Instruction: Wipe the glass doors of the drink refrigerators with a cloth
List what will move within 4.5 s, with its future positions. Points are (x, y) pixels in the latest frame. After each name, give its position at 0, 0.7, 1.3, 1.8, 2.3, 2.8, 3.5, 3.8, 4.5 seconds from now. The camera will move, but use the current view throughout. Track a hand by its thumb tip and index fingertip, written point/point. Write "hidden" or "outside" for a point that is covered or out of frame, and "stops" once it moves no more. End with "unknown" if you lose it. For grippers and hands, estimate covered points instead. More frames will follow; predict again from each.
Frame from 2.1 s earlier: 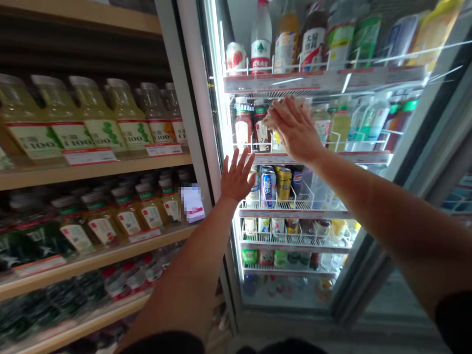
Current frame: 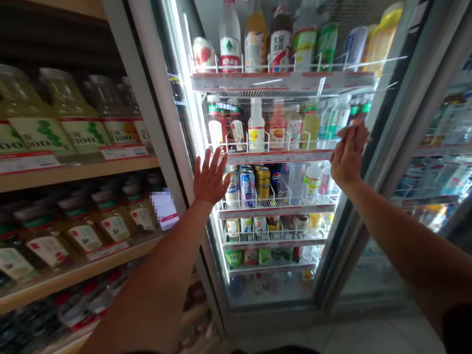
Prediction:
beige and brown patterned cloth: (351, 138) (287, 181) (266, 172) (250, 185) (245, 202) (255, 206) (286, 189) (300, 203) (316, 212)
left hand: (229, 174)/(227, 153) (232, 185)/(231, 167) (231, 200)/(228, 183) (232, 200)/(229, 184) (231, 199)/(229, 184) (231, 199)/(228, 183) (232, 199)/(228, 183) (232, 200)/(229, 183) (262, 209)/(257, 192)
right hand: (336, 153)/(346, 131) (281, 186)/(272, 173) (261, 187)/(251, 179) (243, 201)/(236, 198) (243, 208)/(236, 205) (256, 214)/(248, 209) (280, 198)/(277, 187) (293, 205)/(297, 191) (310, 210)/(320, 195)

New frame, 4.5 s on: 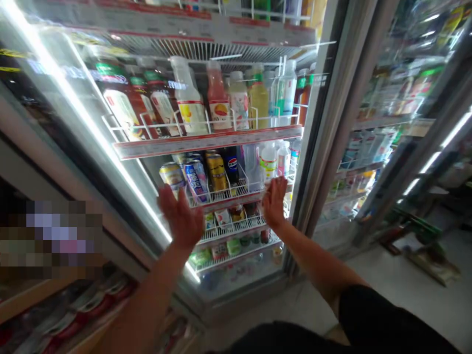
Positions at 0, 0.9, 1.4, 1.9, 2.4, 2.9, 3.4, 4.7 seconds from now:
beige and brown patterned cloth: (270, 200) (222, 139) (216, 92) (254, 121) (242, 114) (213, 98) (203, 105) (186, 169)
left hand: (205, 210)/(188, 192) (235, 159)/(235, 135) (235, 124)/(244, 97) (250, 123)/(265, 108) (243, 130)/(262, 111) (226, 130)/(240, 106) (215, 139)/(230, 116) (176, 180)/(199, 165)
right hand: (265, 198)/(272, 181) (262, 149)/(265, 125) (264, 149)/(266, 125) (267, 149)/(268, 124) unknown

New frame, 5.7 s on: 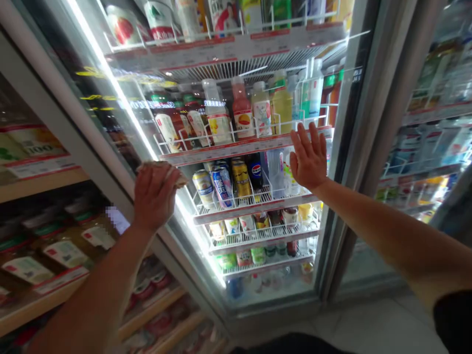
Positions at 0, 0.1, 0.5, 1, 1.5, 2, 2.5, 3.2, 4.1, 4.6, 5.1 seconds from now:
beige and brown patterned cloth: (162, 174) (168, 176) (166, 141) (191, 129) (220, 128) (230, 96) (236, 64) (250, 88) (215, 107) (182, 101) (169, 119)
left hand: (179, 196)/(184, 179) (182, 195)/(187, 178) (187, 165)/(189, 141) (202, 147)/(206, 125) (223, 138)/(233, 122) (241, 116)/(249, 96) (253, 104)/(265, 73) (250, 103)/(266, 82) (227, 130)/(236, 112) (212, 135)/(213, 108) (205, 150)/(195, 118)
right hand: (291, 155)/(290, 129) (291, 155)/(290, 129) (291, 156)/(290, 129) (285, 164)/(283, 138) stops

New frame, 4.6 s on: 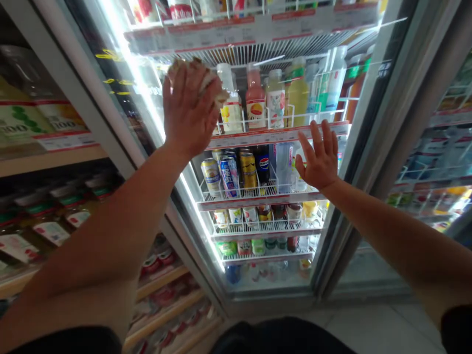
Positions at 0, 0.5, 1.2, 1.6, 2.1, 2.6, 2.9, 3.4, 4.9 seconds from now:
beige and brown patterned cloth: (196, 84) (183, 102) (193, 148) (201, 157) (200, 157) (216, 146) (226, 130) (281, 136) (286, 87)
left hand: (223, 122)/(226, 93) (215, 136)/(207, 103) (210, 170)/(214, 148) (215, 179)/(219, 159) (220, 179)/(218, 157) (233, 170)/(234, 146) (243, 157)/(248, 133) (295, 168)/(305, 139) (221, 128)/(213, 93)
right hand: (296, 157)/(296, 129) (297, 157)/(296, 130) (296, 157)/(295, 130) (296, 157)/(296, 130) (296, 158)/(296, 131) (296, 158)/(296, 130) (296, 157)/(297, 131) (294, 163)/(308, 134) (272, 106)/(259, 87)

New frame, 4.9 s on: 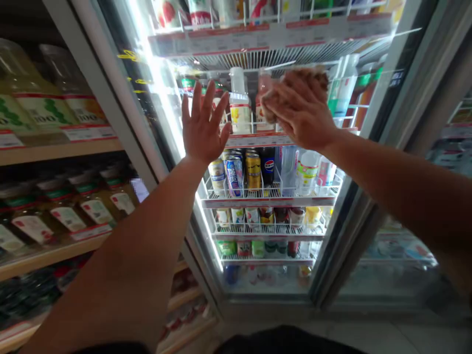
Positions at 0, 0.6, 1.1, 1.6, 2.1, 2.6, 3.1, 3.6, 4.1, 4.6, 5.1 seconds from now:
beige and brown patterned cloth: (296, 92) (303, 1) (314, 12) (335, 32) (300, 83) (323, 74) (275, 69) (275, 13) (262, 4) (245, 51) (262, 2)
left hand: (231, 129)/(226, 95) (230, 126)/(228, 95) (231, 128)/(229, 95) (229, 127)/(230, 94) (231, 128)/(228, 93) (222, 120)/(205, 88) (218, 116)/(204, 88) stops
right hand: (281, 110)/(271, 91) (280, 29)/outside (292, 37)/(297, 0) (309, 43)/(317, 13) (291, 92)/(288, 67) (312, 79)/(311, 52) (268, 87)/(247, 63) (261, 53)/(238, 22) (248, 35)/outside (237, 60)/(212, 35) (254, 26)/outside

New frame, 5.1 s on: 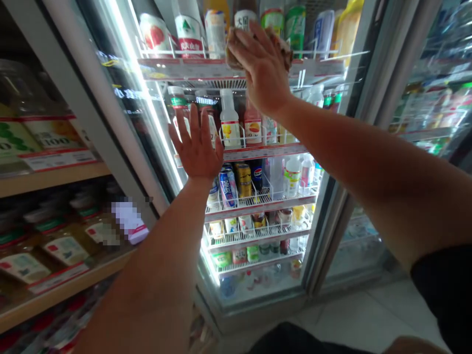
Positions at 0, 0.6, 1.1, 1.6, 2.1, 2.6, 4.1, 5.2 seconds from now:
beige and brown patterned cloth: (258, 48) (263, 64) (267, 116) (286, 117) (317, 104) (316, 143) (256, 144) (241, 130)
left hand: (225, 137)/(205, 111) (225, 138)/(203, 112) (223, 139)/(205, 111) (223, 138)/(205, 110) (223, 138)/(205, 110) (224, 138)/(206, 110) (222, 137)/(204, 112) (229, 146)/(216, 117)
right hand: (252, 65)/(231, 34) (251, 83)/(230, 56) (259, 124)/(243, 111) (278, 125)/(263, 114) (303, 122)/(293, 105) (304, 152)/(294, 136) (251, 160)/(229, 151) (245, 145)/(231, 121)

